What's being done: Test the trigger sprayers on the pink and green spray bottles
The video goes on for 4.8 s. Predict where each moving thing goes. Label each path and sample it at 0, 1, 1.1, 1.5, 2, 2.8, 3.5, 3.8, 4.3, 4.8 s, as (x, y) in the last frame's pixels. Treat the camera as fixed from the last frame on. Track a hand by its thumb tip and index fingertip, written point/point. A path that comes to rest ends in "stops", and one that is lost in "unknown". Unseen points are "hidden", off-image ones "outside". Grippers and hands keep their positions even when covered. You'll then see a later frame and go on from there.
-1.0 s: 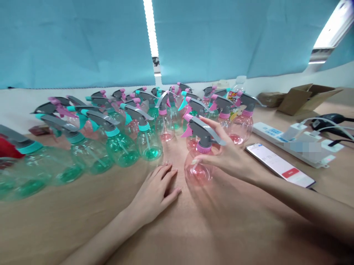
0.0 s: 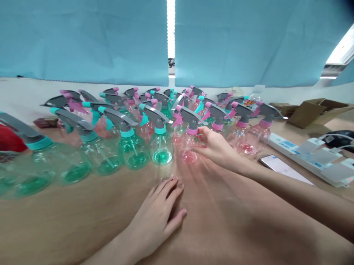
pink spray bottle with grey trigger head: (216, 129) (216, 129) (216, 129) (219, 133) (224, 139) (238, 212) (229, 181) (236, 164) (230, 162) (233, 162)
left hand: (183, 210)/(185, 188) (187, 200)/(190, 182) (191, 197)/(193, 180) (201, 192)/(203, 180) (203, 198)/(205, 184) (229, 228)/(214, 178) (218, 213)/(206, 172) (198, 199)/(195, 175) stops
right hand: (190, 148)/(193, 131) (221, 142)/(219, 138) (229, 139)/(228, 136) (214, 133)/(219, 121) (215, 139)/(218, 131) (224, 220)/(221, 185) (211, 158)/(221, 161) (213, 147)/(232, 151) (211, 151)/(221, 152) (210, 152)/(226, 154)

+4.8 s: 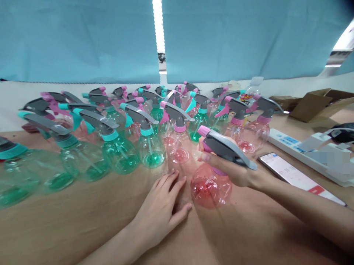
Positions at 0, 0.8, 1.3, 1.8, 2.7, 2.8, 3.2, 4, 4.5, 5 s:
right hand: (196, 158)/(215, 159) (198, 164)/(195, 160) (199, 163)/(201, 165) (200, 164)/(203, 167) (207, 167)/(208, 164) (204, 165)/(196, 159) (202, 166)/(189, 160) (201, 166)/(201, 169) (202, 166)/(207, 168) unknown

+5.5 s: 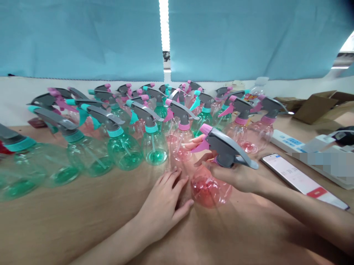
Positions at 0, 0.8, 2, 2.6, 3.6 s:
right hand: (207, 167)/(202, 166) (205, 165)/(207, 166) (214, 166)/(222, 163) (206, 163)/(201, 161) (204, 162)/(198, 163)

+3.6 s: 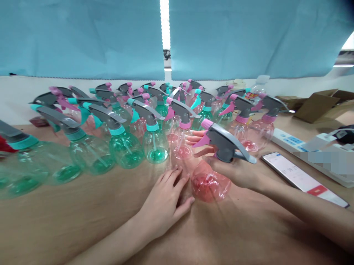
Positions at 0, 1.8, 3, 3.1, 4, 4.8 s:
pink spray bottle with grey trigger head: (217, 169) hidden (218, 167) (220, 165) (210, 130) (212, 128)
left hand: (191, 199)/(190, 177) (191, 198)/(190, 178) (189, 200)/(187, 181) (189, 200)/(187, 181) (214, 188)/(213, 171) (223, 180)/(223, 165)

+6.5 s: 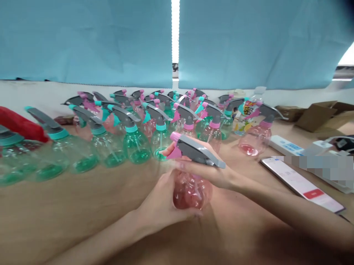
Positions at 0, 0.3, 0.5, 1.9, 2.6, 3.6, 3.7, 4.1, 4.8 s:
pink spray bottle with grey trigger head: (194, 176) (200, 170) (201, 167) (205, 161) (205, 163) (206, 164) (206, 163) (207, 164) (207, 166)
left hand: (202, 211)/(194, 170) (184, 207)/(183, 170) (181, 203)/(182, 172) (181, 199)/(181, 174) (182, 199)/(181, 174) (181, 199)/(181, 174) stops
right hand: (174, 168)/(174, 158) (186, 153)/(191, 152) (189, 150)/(198, 152) (191, 155)/(195, 155) (190, 158)/(188, 160) (201, 158)/(202, 158) (202, 157)/(205, 155) (193, 158)/(180, 142) (198, 162)/(193, 161)

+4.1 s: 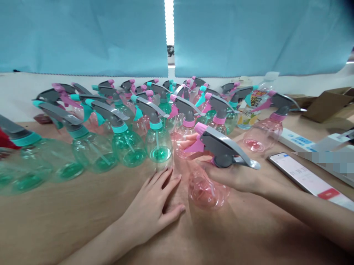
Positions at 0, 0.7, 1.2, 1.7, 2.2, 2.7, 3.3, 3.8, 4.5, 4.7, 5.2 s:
right hand: (197, 166)/(179, 146) (202, 169)/(197, 169) (201, 169)/(202, 171) (203, 168)/(200, 172) unknown

